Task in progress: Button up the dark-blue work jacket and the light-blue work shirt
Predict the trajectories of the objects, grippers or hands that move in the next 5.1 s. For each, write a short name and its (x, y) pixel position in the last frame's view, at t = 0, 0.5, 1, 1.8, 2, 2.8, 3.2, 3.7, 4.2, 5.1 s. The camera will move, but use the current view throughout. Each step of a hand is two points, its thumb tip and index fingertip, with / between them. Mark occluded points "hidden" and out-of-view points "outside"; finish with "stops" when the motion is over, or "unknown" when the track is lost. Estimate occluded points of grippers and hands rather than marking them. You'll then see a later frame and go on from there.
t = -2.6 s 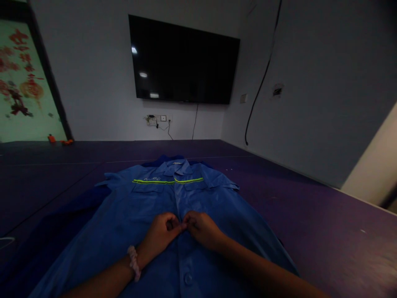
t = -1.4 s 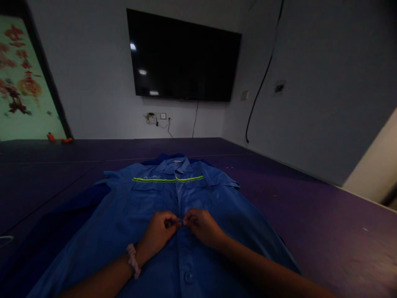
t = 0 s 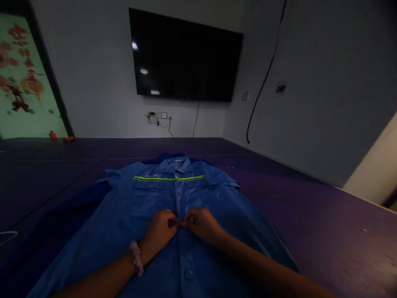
left hand: (180, 223)/(175, 231) (181, 224)/(177, 229) (181, 223)/(176, 228) (180, 219)/(176, 226) (180, 215)/(176, 226) (182, 228)/(180, 229) (181, 225)/(180, 230) (181, 222)/(182, 228) (183, 222)/(182, 225) (182, 224)/(178, 228)
right hand: (182, 226)/(183, 225) (187, 225)/(184, 226) (187, 224)/(184, 226) (184, 224)/(185, 223) (185, 223)/(185, 223) (187, 221)/(184, 224) (186, 224)/(181, 225) (186, 223)/(180, 225) (186, 223)/(180, 225) (188, 215)/(184, 218)

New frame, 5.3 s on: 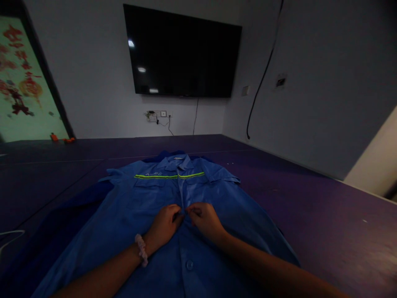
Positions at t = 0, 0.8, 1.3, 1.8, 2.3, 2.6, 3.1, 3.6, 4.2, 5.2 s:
light-blue work shirt: (180, 204) (180, 206) (179, 207) (178, 212) (179, 213) stops
left hand: (184, 217)/(179, 224) (194, 231)/(185, 222) (193, 268)/(183, 261) (186, 243)/(184, 249) (185, 249)/(184, 251) (185, 241)/(182, 249) (189, 241)/(184, 246) (189, 244)/(184, 251) (182, 249)/(179, 257) (185, 251)/(179, 258)
right hand: (189, 212)/(185, 215) (191, 214)/(188, 215) (187, 220)/(192, 228) (193, 256)/(196, 256) (187, 252)/(189, 248) (187, 252)/(191, 249) (184, 255)/(191, 253) (187, 255)/(192, 254) (189, 256)/(193, 257) (194, 255)/(194, 256)

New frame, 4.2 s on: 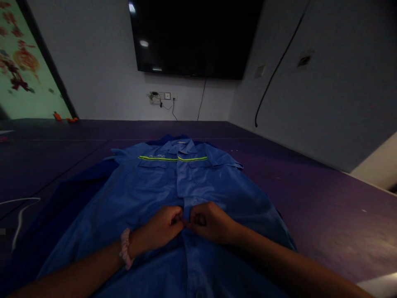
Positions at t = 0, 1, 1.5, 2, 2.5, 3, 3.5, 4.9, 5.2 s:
left hand: (184, 223)/(181, 229) (187, 224)/(180, 230) (188, 230)/(182, 238) (188, 230)/(183, 237) (189, 228)/(186, 237) (188, 228)/(187, 235) (188, 228)/(188, 236) (187, 228)/(186, 240) (186, 227)/(186, 236)
right hand: (190, 228)/(193, 229) (194, 228)/(194, 229) (196, 228)/(194, 233) (195, 224)/(195, 232) (196, 221)/(194, 231) (194, 214)/(186, 214) (197, 232)/(187, 222) (199, 232)/(203, 239) (199, 231)/(207, 237)

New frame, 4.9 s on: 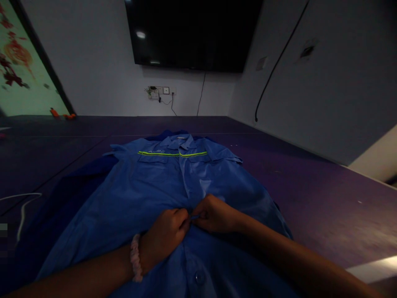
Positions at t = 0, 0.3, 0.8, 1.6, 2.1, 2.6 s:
left hand: (187, 220)/(186, 231) (186, 219)/(186, 227) (188, 220)/(187, 222) (184, 220)/(181, 230) (192, 224)/(184, 235) (209, 251)/(193, 265)
right hand: (199, 223)/(203, 230) (199, 223)/(206, 228) (200, 221)/(200, 225) (198, 221)/(199, 224) (197, 214)/(192, 211) (199, 210)/(196, 208)

